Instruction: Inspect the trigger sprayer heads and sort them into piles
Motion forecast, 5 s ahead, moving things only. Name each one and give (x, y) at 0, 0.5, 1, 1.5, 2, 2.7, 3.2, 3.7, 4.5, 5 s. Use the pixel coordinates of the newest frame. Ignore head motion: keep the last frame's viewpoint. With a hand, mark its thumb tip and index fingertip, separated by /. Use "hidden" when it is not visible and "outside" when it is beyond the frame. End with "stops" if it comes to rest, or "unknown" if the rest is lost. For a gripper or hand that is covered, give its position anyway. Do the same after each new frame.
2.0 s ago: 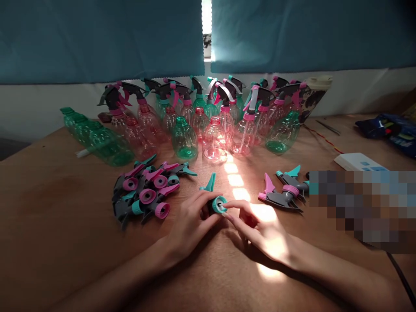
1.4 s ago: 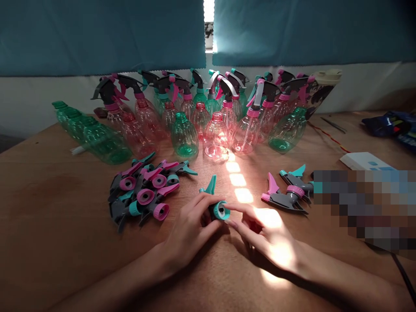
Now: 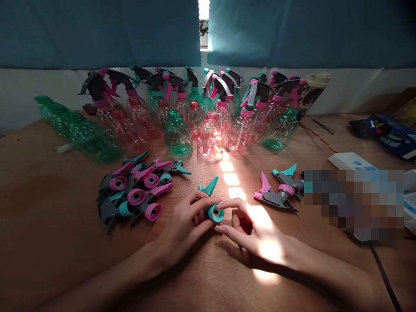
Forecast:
teal and gray trigger sprayer head: (210, 205) (220, 195) (220, 194) (219, 192) (219, 194) (218, 193) (220, 194) (223, 197) stops
small white washer: (217, 212) (229, 203) (229, 201) (230, 199) (229, 200) (235, 194) (234, 199) (231, 204) stops
left hand: (211, 218)/(222, 204) (223, 210)/(233, 195) (228, 209)/(237, 196) (227, 207)/(233, 196) (228, 209)/(233, 193) (224, 207)/(229, 199) (228, 210)/(234, 195) (231, 215)/(238, 200) (229, 216)/(238, 201) (230, 214)/(238, 195)
right hand: (218, 231)/(215, 213) (219, 215)/(220, 201) (223, 213)/(227, 213) (232, 198)/(236, 208) (231, 197)/(236, 209) (238, 197)/(247, 217) (235, 193)/(241, 212) (230, 203)/(241, 220) (237, 209)/(238, 201) (237, 211)/(234, 204)

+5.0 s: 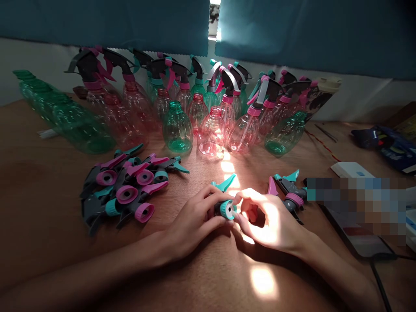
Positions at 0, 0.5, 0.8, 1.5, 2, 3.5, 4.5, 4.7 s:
teal and gray trigger sprayer head: (222, 201) (222, 199) (221, 200) (222, 200) (222, 200) (193, 193) (111, 168) (111, 168)
small white washer: (231, 211) (231, 208) (230, 209) (230, 208) (230, 209) (195, 208) hidden hidden
left hand: (229, 220)/(239, 201) (229, 217)/(239, 199) (228, 217)/(240, 201) (230, 220)/(240, 200) (230, 220)/(239, 204) (190, 218)/(200, 199) (243, 216)/(242, 214) (300, 223)/(297, 197)
right hand: (237, 218)/(234, 210) (234, 216)/(230, 208) (232, 215)/(226, 207) (237, 214)/(240, 222) (236, 213)/(228, 210) (231, 237)/(225, 225) (275, 195)/(267, 204) (324, 164)/(299, 173)

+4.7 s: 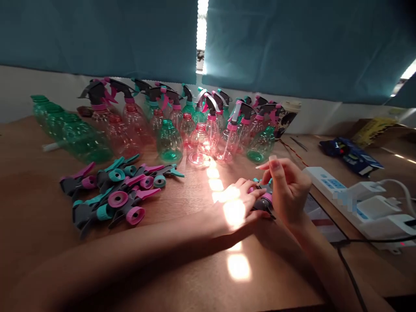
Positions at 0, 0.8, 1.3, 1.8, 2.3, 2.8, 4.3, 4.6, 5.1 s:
pink and gray trigger sprayer head: (261, 199) (201, 200) (195, 200) (193, 193) (195, 197) (197, 199) (196, 197) (194, 198) (191, 193)
teal and gray trigger sprayer head: (265, 184) (255, 184) (221, 186) (238, 180) stops
small white washer: hidden hidden hidden (201, 196) (203, 201) (206, 205) hidden (192, 235) (192, 235)
left hand: (270, 215)/(268, 195) (205, 215)/(219, 209) (202, 210)/(205, 196) (196, 202)/(200, 193) (201, 208)/(205, 196) (201, 211)/(210, 199) (205, 209)/(213, 199) (201, 209)/(208, 198) (200, 205)/(203, 194)
right hand: (272, 163)/(261, 172) (242, 187)/(250, 184) (221, 197)/(220, 188) (216, 202)/(211, 195) (204, 219)/(203, 199) (204, 218)/(203, 205) (208, 215)/(205, 206) (214, 202)/(214, 211) (188, 295)/(192, 251)

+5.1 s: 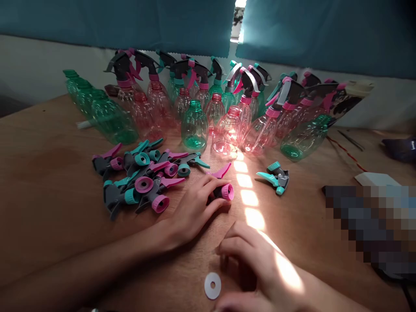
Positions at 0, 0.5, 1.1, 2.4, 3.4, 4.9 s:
pink and gray trigger sprayer head: (220, 187) (221, 188) (224, 192) (231, 199) (231, 199) (156, 160)
small white washer: (213, 285) (232, 220) (248, 199) (239, 206) (240, 206) (162, 162)
left hand: (226, 200)/(231, 188) (225, 199)/(232, 191) (226, 204)/(236, 189) (230, 213)/(244, 199) (234, 212)/(245, 202) (164, 168)/(173, 150)
right hand: (218, 306)/(220, 253) (233, 216)/(233, 218) (249, 199)/(245, 197) (246, 214)/(242, 203) (242, 211)/(240, 213) (238, 214)/(240, 204)

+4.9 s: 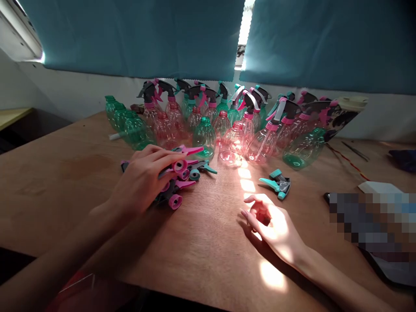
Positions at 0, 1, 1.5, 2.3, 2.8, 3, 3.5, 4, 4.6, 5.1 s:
pink and gray trigger sprayer head: (176, 164) (166, 174) stops
teal and gray trigger sprayer head: (279, 185) (263, 188) (254, 190) (237, 203) (230, 207) (230, 205) (232, 205) (231, 205) (234, 207) (237, 211)
right hand: (242, 211)/(244, 205) (287, 194)/(288, 192) (291, 178)/(288, 179) (237, 213)/(241, 205) (246, 215)/(250, 218) (247, 216)/(236, 206) (248, 220)/(235, 208) (244, 212)/(234, 210) (241, 218)/(239, 218) (251, 213)/(248, 223)

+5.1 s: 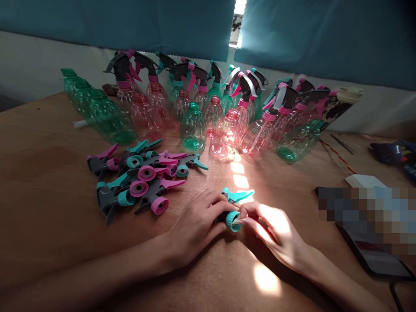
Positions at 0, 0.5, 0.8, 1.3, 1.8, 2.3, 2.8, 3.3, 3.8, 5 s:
teal and gray trigger sprayer head: (230, 212) (215, 194) (216, 196) (218, 198) (220, 199) (229, 207) (231, 209) (231, 208) (230, 206) (229, 203)
small white washer: (239, 220) (240, 211) (243, 211) (245, 208) (246, 211) (238, 216) (237, 219) (236, 217) (236, 215) (237, 213)
left hand: (228, 220)/(237, 214) (216, 206)/(223, 199) (218, 208)/(224, 201) (220, 210)/(226, 202) (221, 211)/(229, 205) (227, 221)/(237, 214) (226, 223)/(241, 213) (231, 221)/(243, 210) stops
right hand: (246, 218)/(242, 229) (240, 214)/(247, 222) (241, 216)/(251, 209) (242, 211)/(252, 216) (244, 213)/(244, 217) (234, 219)/(250, 247) (248, 223)/(247, 223) (249, 226)/(242, 223) (248, 224)/(239, 217) (250, 224)/(236, 218)

